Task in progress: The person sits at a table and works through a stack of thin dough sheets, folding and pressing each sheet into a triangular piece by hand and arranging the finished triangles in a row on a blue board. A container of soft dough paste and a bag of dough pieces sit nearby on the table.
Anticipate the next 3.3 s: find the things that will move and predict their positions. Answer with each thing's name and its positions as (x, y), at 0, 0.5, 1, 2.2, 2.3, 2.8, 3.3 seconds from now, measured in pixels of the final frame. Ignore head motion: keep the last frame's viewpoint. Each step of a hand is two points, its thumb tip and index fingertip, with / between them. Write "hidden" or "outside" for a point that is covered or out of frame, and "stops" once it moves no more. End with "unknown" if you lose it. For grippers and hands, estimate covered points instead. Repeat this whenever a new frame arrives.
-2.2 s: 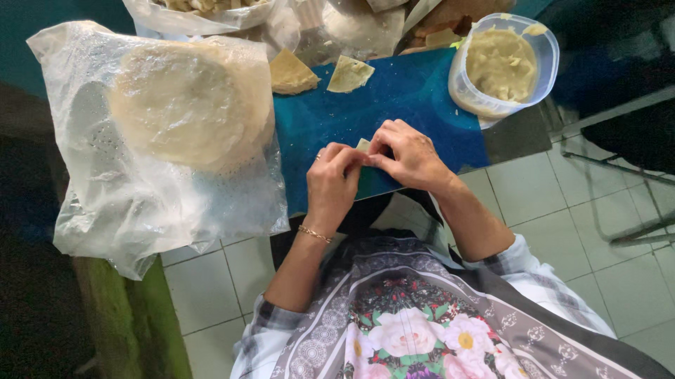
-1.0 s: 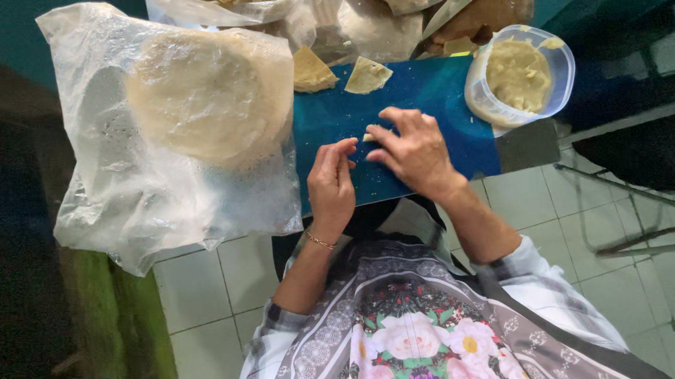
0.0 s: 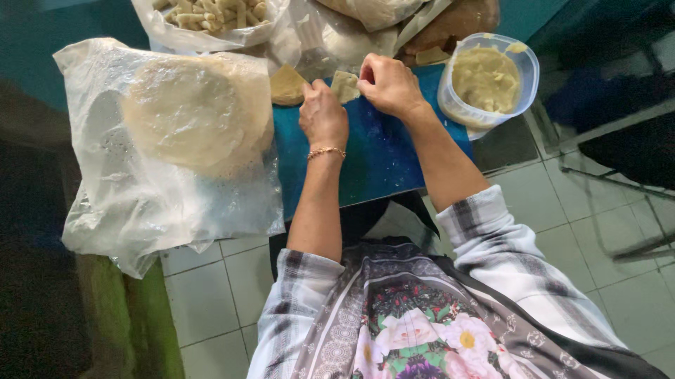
thin dough wrapper: (345, 86) (363, 144) (359, 150) stops
left hand: (330, 101)/(323, 91) (349, 148)/(342, 142) (347, 165)/(345, 164) (350, 168)/(347, 168) (351, 171)/(347, 172) (346, 168)/(341, 169) (345, 167)/(341, 168)
right hand: (361, 83)/(366, 78) (377, 143)/(383, 139) (467, 116)/(470, 106) (408, 119)/(389, 114) (429, 113)/(422, 97) (470, 123)/(488, 116) (389, 147)/(363, 133)

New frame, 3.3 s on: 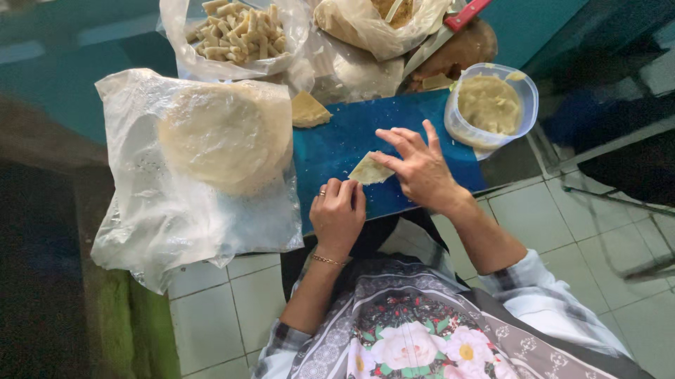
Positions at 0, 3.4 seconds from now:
right hand: (400, 166)/(376, 153) (438, 16)/(433, 25)

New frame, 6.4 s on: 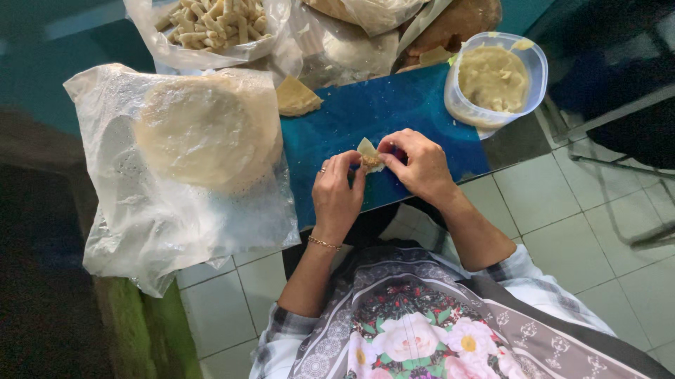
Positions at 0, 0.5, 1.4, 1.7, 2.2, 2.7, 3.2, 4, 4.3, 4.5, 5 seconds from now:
thin dough wrapper: (368, 157) (368, 155) (365, 149) (366, 148) (370, 147) (366, 146) (367, 144) (341, 84) hidden hidden hidden
stack of triangular dough sheets: (296, 98) (296, 98) (296, 98) (296, 98) (296, 98) (296, 98) (296, 98) (296, 98) (296, 98) (289, 105) (310, 72)
left hand: (363, 167)/(358, 158) (365, 173)/(364, 165) (367, 162)/(364, 158) (363, 156)/(361, 157) (365, 155)/(364, 155) (362, 156)/(363, 154) (364, 151)/(362, 152) (342, 164)/(345, 149) (342, 163)/(347, 151) (343, 166)/(347, 153) (335, 156)/(331, 140)
right hand: (382, 155)/(383, 147) (380, 171)/(375, 147) (372, 157)/(374, 154) (372, 164)/(372, 157) (373, 159)/(376, 149) (377, 156)/(372, 148) (374, 151)/(372, 148) (351, 88)/(345, 74) unknown

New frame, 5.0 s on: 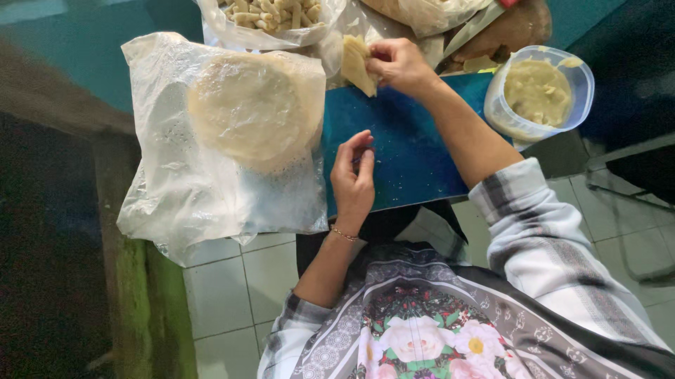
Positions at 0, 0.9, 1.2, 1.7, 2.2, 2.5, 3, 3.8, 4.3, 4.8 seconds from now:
stack of triangular dough sheets: (358, 64) (367, 110) (371, 111) (366, 112) (370, 113) (370, 115) (372, 116) (362, 120) stops
thin triangular dough sheet: hidden hidden hidden hidden hidden hidden hidden (409, 73) (381, 87) (398, 84)
left hand: (369, 150)/(368, 133) (350, 122)/(352, 104) (354, 122)/(355, 104) (369, 126)/(355, 104) (372, 128)/(356, 104) (376, 129)/(354, 104) (376, 130)/(355, 104) (359, 132)/(339, 112) (360, 130)/(340, 112) (366, 128)/(346, 110)
right hand: (365, 65)/(361, 60) (374, 124)/(378, 115) (379, 122)/(377, 114) (379, 120)/(378, 113) (381, 118)/(381, 112) (380, 117)/(380, 113) (381, 116)/(384, 109) (409, 66)/(412, 64) (396, 101)/(388, 97) (412, 75)/(410, 73)

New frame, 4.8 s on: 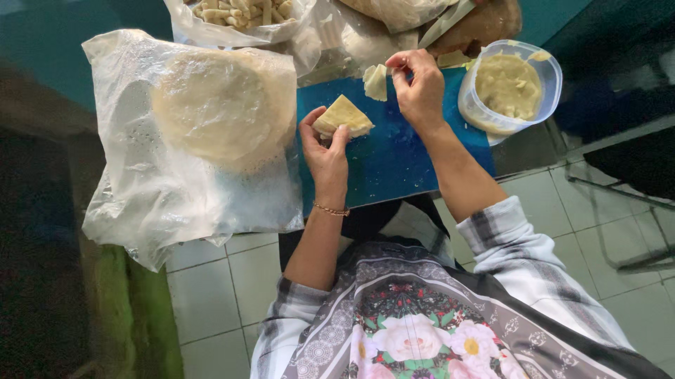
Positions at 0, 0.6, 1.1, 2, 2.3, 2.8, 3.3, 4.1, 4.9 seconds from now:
thin triangular dough sheet: (376, 81) (394, 93) (387, 99) (365, 85) stops
left hand: (345, 125)/(324, 108) (348, 124)/(329, 107) (348, 125)/(328, 108) (348, 125)/(328, 108) (347, 126)/(328, 109) (348, 125)/(329, 109) (342, 122)/(338, 105) (363, 132)/(345, 109) (330, 127)/(309, 111)
right hand: (390, 71)/(387, 69) (416, 87)/(417, 85) (389, 89)/(384, 86) (372, 72)/(376, 62) (389, 86)/(386, 82) (377, 102)/(376, 90) (365, 126)/(364, 119) (370, 127)/(370, 122) (381, 96)/(386, 95)

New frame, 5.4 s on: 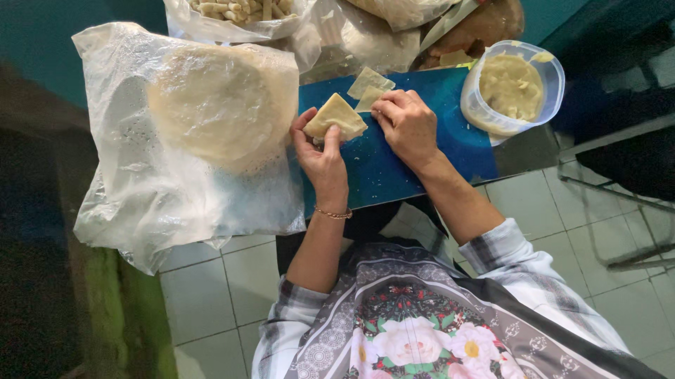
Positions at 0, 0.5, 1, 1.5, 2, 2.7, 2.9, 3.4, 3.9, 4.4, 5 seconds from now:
stack of triangular dough sheets: (335, 119) (347, 121) (355, 124) (358, 127) (348, 126) (341, 127) (342, 127) (343, 128) (343, 128) (351, 132) (360, 130)
thin triangular dough sheet: hidden hidden hidden (373, 114) (391, 94) (382, 108) (376, 115) stops
left hand: (335, 126)/(313, 110) (345, 123)/(331, 108) (346, 123)/(343, 109) (348, 124)/(344, 113) (327, 125)/(325, 116) (325, 125)/(322, 116) (325, 125)/(322, 116) (329, 125)/(327, 117) (329, 125)/(327, 117) (345, 124)/(342, 117) (374, 134)/(357, 114)
right hand: (374, 114)/(375, 109) (365, 124)/(368, 109) (367, 128)/(368, 121) (382, 110)/(375, 110) (414, 87)/(410, 85) (377, 132)/(371, 116) (381, 131)/(374, 116) (376, 129)/(378, 120) (387, 135)/(378, 129) (378, 132)/(380, 120) (387, 130)/(381, 126)

